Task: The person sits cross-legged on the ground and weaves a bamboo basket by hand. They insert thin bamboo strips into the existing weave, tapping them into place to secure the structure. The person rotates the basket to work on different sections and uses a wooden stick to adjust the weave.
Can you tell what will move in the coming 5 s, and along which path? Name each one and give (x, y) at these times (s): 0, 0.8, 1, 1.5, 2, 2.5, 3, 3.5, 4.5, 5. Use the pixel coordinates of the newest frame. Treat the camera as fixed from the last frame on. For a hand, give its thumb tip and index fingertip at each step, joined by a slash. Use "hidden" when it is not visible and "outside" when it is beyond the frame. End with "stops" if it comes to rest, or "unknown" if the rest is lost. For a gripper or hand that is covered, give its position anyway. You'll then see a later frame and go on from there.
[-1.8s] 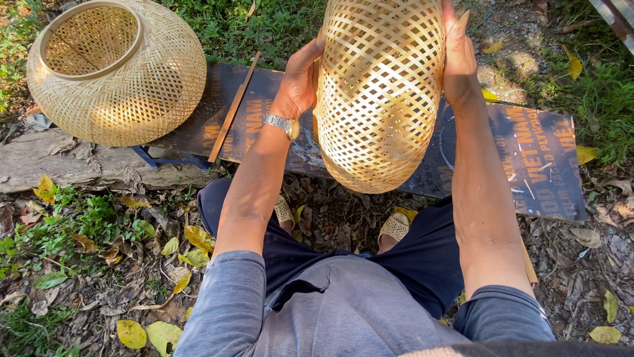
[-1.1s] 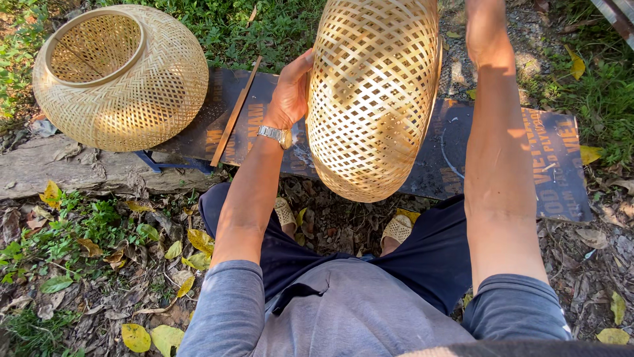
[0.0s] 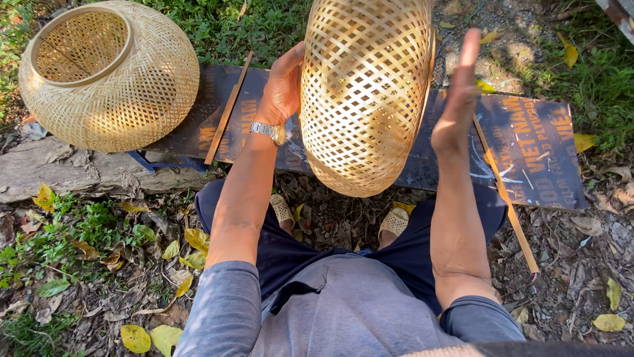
round woven bamboo basket: (367, 84) (358, 79) (359, 77) (369, 79) (353, 79) (350, 79) (348, 78) (352, 82) (354, 79) (349, 81)
left hand: (299, 47)/(321, 37) (292, 45)/(308, 34) (289, 45)/(306, 35) (298, 47)/(313, 44) (283, 62)/(301, 59) (282, 62)/(300, 60) (278, 65)/(297, 62) (281, 73)/(299, 73) (283, 62)/(301, 59) (278, 63)/(294, 61)
right hand: (455, 85)/(451, 42) (448, 79)/(466, 25) (463, 60)/(461, 32) (443, 42)/(412, 38) (431, 86)/(460, 31) (447, 13)/(430, 8) unknown

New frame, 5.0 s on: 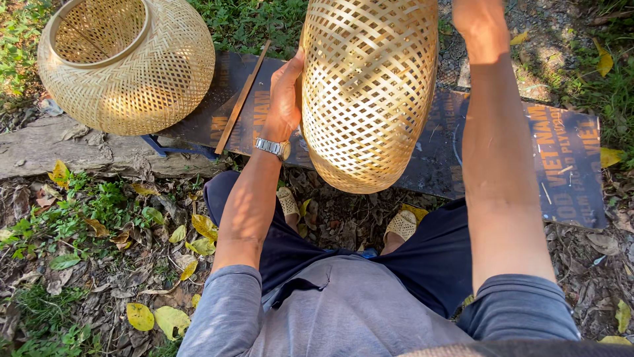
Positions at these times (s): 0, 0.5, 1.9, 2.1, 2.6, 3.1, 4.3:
left hand: (297, 58)/(313, 57) (294, 57)/(312, 56) (295, 63)/(313, 59) (291, 60)/(309, 57) (303, 31)/(325, 26) (298, 68)/(315, 65) (303, 61)/(317, 54)

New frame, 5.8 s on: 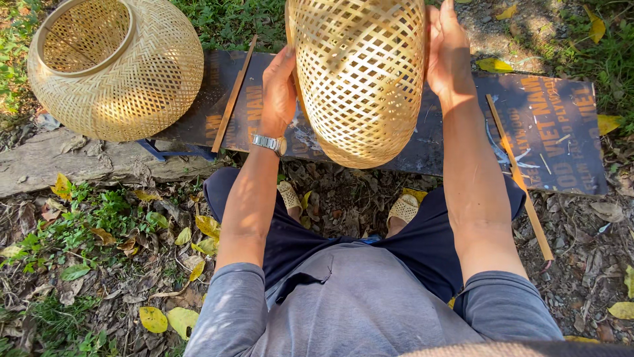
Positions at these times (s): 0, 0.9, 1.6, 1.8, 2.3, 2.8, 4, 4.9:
round woven bamboo basket: (358, 60) (354, 58) (350, 55) (352, 56) (336, 68) (367, 61) (357, 59) (356, 80)
left hand: (288, 53)/(298, 40) (285, 49)/(302, 50) (283, 46)/(300, 44) (283, 30)/(299, 24) (269, 56)/(287, 50) (288, 51)/(304, 44) (287, 36)/(299, 30) (264, 118)/(287, 111)
right hand: (453, 4)/(413, 2) (442, 14)/(415, 11) (418, 34)/(401, 39) (424, 18)/(402, 23) (423, 54)/(386, 61) (434, 21)/(415, 21) outside (300, 60)/(301, 77)

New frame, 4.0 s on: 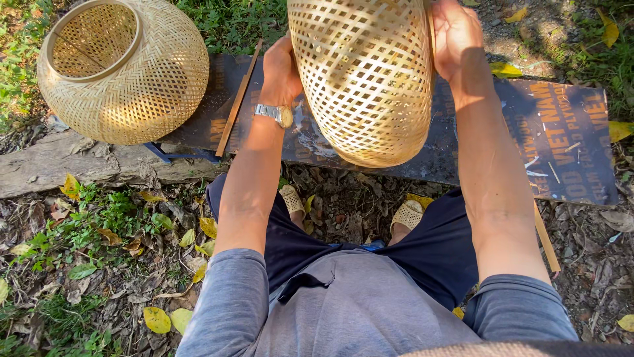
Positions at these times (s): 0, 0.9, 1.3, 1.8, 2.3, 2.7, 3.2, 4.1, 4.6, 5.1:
round woven bamboo basket: (364, 60) (359, 80) (353, 84) (362, 92) (357, 90) stops
flat bamboo stick: (539, 218) (539, 218) (539, 218) (539, 218) (519, 170) (525, 172) (488, 164) (314, 127) (350, 91) (323, 94)
left hand: (293, 36)/(306, 30) (269, 118)/(292, 111) (262, 122)/(282, 114) (288, 120)/(265, 117) (289, 115)/(264, 112) (301, 146)/(268, 133) (374, 171)/(353, 141) (361, 133)/(366, 116) (388, 151)/(394, 128) (405, 86)/(416, 80)
right hand: outside (306, 61)/(307, 77) (360, 76)/(360, 63) (543, 175)/(579, 179) (510, 202)/(540, 188) (524, 206)/(531, 209) (529, 122)/(522, 120) (405, 70)/(408, 77) (425, 61)/(428, 40) (416, 139)/(400, 110)

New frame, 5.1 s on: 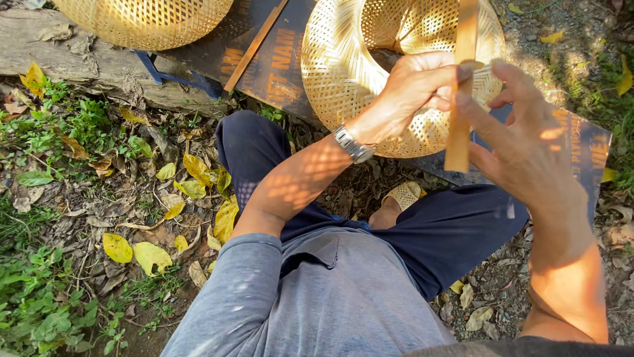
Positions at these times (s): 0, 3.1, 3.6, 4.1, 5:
flat bamboo stick: (466, 55) hidden hidden hidden (503, 105)
left hand: (464, 73)/(475, 70) (324, 77)/(293, 56) (325, 77)/(299, 60) (323, 80)/(297, 62) (148, 86)/(125, 75)

